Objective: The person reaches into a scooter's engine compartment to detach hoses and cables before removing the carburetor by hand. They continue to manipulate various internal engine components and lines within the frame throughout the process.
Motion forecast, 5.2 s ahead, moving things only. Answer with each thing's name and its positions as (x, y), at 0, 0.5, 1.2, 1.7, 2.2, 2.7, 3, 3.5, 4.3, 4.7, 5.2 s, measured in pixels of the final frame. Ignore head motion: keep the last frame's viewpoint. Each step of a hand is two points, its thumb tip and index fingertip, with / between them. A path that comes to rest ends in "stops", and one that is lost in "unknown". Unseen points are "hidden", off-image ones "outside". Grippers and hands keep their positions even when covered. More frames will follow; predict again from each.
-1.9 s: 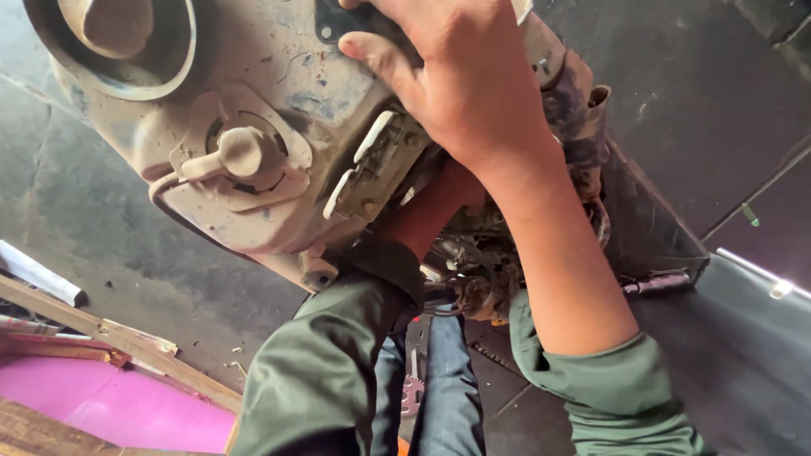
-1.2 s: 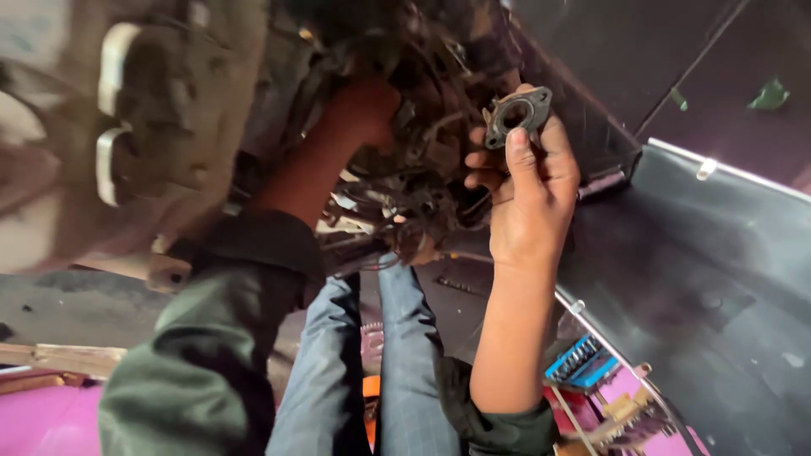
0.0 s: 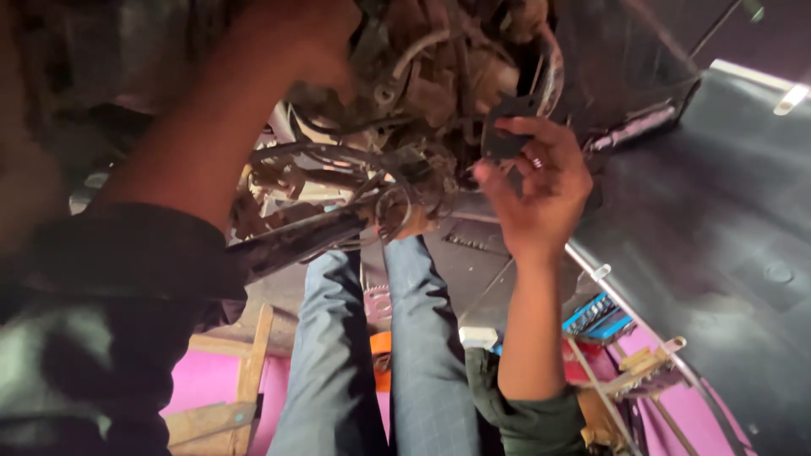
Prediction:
black oval carburetor spacer flange: (507, 128) (492, 127) (464, 118) (455, 104) (448, 95) (430, 96) (426, 97) (429, 100) (430, 91) (428, 87) (415, 96)
left hand: (344, 99)/(335, 53) (360, 114)/(348, 44) (341, 87)/(317, 65) unknown
right hand: (484, 166)/(519, 126) (479, 131)/(502, 117) (457, 128)/(463, 137) (458, 121)/(451, 127) (438, 113)/(450, 100) (432, 117)/(439, 107) (427, 121)/(435, 109) (435, 120)/(435, 107) (437, 116)/(422, 119) (429, 118)/(420, 117) (414, 122)/(413, 123)

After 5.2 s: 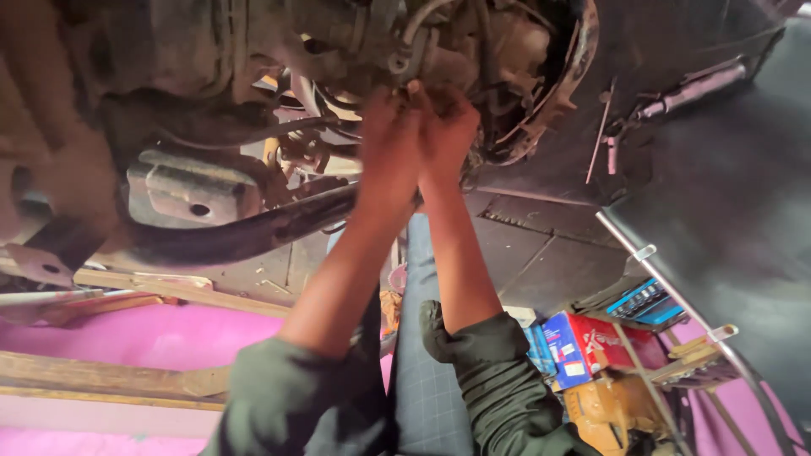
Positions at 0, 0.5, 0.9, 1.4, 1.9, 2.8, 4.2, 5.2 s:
left hand: (404, 102)/(395, 88) (391, 82)/(395, 92) (386, 86)/(379, 90) (396, 91)/(385, 92) (402, 87)/(388, 95) (403, 83)/(390, 93) (388, 83)/(396, 77) (419, 74)/(409, 92)
right hand: (415, 85)/(415, 88) (405, 86)/(415, 87) (426, 61)/(441, 51) (407, 50)/(417, 41) (422, 46)/(426, 40) (438, 47)/(450, 43) (427, 57)/(435, 54) (436, 64)/(448, 57)

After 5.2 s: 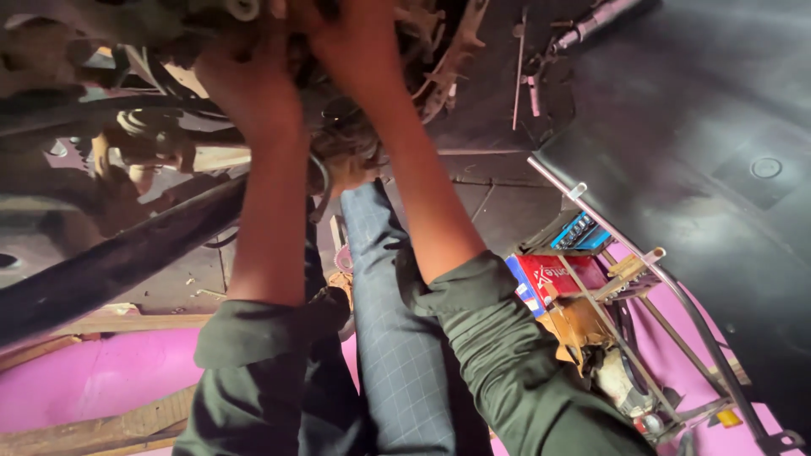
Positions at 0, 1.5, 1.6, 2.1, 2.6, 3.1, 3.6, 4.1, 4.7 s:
left hand: (277, 10)/(274, 38) outside/(279, 15) (282, 0)/(278, 17) outside/(275, 23) outside/(274, 24) outside/(266, 10) outside/(264, 8) outside/(269, 12) outside/(270, 18)
right hand: outside (532, 58)/(541, 57) (541, 53)/(550, 54) outside outside outside outside outside outside

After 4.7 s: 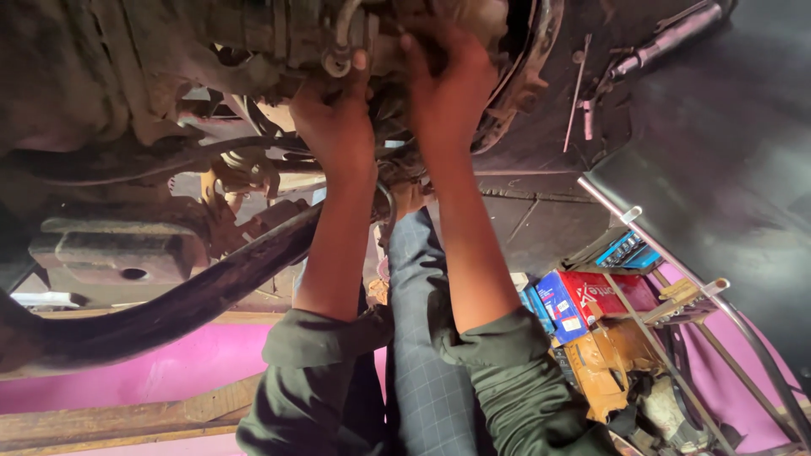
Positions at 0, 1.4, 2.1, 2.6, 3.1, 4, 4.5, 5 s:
left hand: (361, 55)/(361, 72) (361, 59)/(356, 78) (362, 60)/(356, 74) (359, 58)/(359, 76) (353, 56)/(356, 67) (346, 62)/(350, 68) (338, 73)/(344, 68) (347, 93)/(343, 89)
right hand: (401, 37)/(410, 22) (399, 39)/(406, 18) (396, 34)/(407, 19) (394, 34)/(400, 14) (396, 35)/(406, 18) (388, 35)/(393, 14) (383, 36)/(389, 14) (380, 26)/(404, 23)

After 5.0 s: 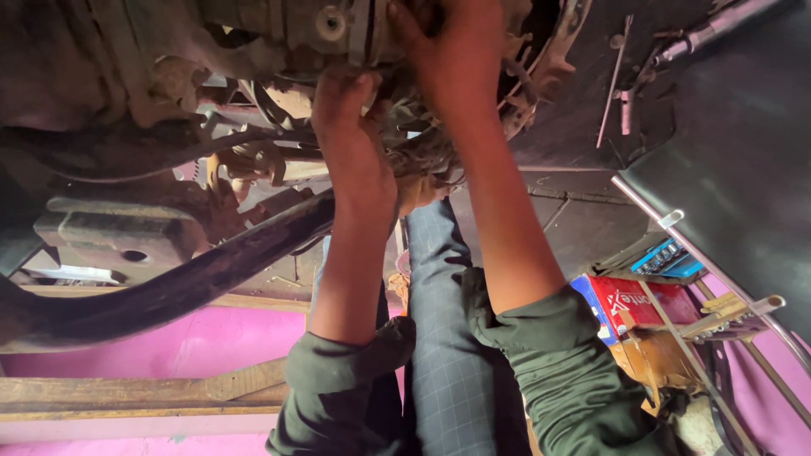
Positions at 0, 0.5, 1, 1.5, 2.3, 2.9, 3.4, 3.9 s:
left hand: (361, 81)/(356, 76) (388, 98)/(324, 45) (354, 37)/outside (350, 41)/outside (407, 56)/(394, 21) outside outside outside
right hand: (395, 8)/(421, 5) (399, 13)/outside (404, 12)/outside (400, 14)/outside (438, 47)/(459, 38) outside outside unknown

